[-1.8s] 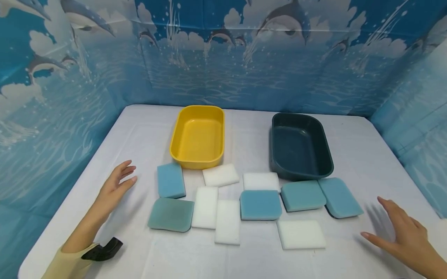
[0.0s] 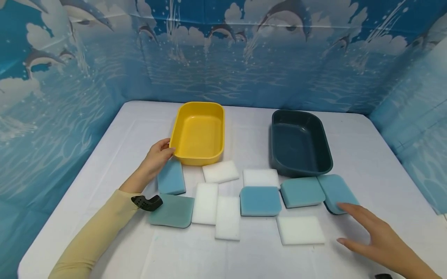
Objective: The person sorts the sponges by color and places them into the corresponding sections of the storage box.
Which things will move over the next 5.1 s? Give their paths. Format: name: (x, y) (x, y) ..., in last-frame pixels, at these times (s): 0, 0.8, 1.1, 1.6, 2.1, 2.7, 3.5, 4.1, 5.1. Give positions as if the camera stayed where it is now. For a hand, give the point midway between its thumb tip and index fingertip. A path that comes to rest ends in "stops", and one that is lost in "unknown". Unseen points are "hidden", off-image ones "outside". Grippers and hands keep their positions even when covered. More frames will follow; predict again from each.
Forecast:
white sponge: (300, 230) (300, 230) (300, 230) (301, 230) (302, 226) (297, 218) (281, 179) (265, 157) (233, 137)
right hand: (342, 222) (310, 235) (308, 232) (309, 232) (314, 230) (306, 219) (289, 182) (276, 161) (244, 140)

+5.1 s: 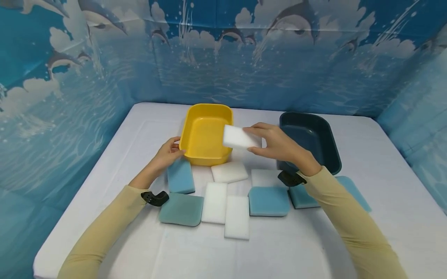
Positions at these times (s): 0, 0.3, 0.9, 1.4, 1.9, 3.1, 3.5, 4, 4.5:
white sponge: (242, 138) (239, 134) (231, 131) (220, 128) (218, 122) (211, 134) stops
right hand: (253, 140) (250, 136) (241, 131) (231, 128) (227, 123) (226, 117) (229, 121) (236, 125) (241, 131)

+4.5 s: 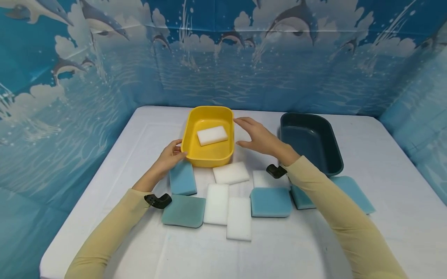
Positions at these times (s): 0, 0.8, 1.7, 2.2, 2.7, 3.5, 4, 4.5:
white sponge: (270, 179) (270, 179) (270, 179) (270, 180) (271, 180) (270, 179) (266, 166) (257, 155)
right hand: (242, 132) (256, 149) (267, 172) (269, 178) (269, 180) (267, 176) (263, 160) (254, 150)

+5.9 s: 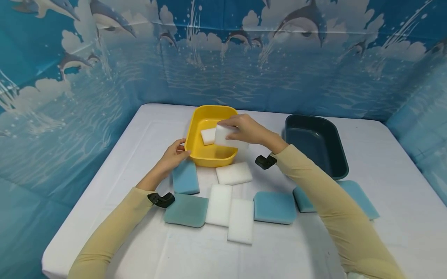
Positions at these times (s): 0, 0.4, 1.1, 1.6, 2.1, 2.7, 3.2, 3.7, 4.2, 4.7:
white sponge: (231, 137) (227, 134) (221, 129) stops
right hand: (229, 132) (224, 128) (219, 123) (219, 124) (224, 121) (229, 120) (233, 121) (238, 123) (240, 128) (244, 138)

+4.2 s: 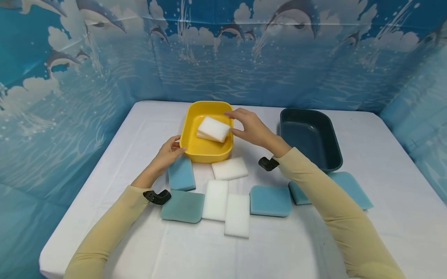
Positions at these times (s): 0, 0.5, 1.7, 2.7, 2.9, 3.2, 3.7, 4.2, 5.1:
white sponge: (237, 215) (237, 215) (237, 215) (237, 215) (237, 215) (237, 215) (239, 214) (241, 210) (245, 202)
right hand: (234, 124) (237, 134) (243, 174) (242, 213) (241, 217) (241, 222) (242, 224) (244, 220) (248, 211)

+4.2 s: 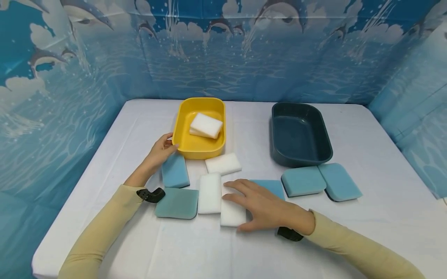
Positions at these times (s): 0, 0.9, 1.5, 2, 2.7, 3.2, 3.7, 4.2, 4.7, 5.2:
white sponge: (234, 205) (238, 196) (238, 181) (230, 162) (220, 148) (213, 140) (209, 134) (207, 132) (209, 131) (212, 125)
right hand: (237, 214) (240, 205) (240, 190) (233, 172) (223, 155) (216, 143) (213, 137) (211, 135) (213, 135) (217, 128)

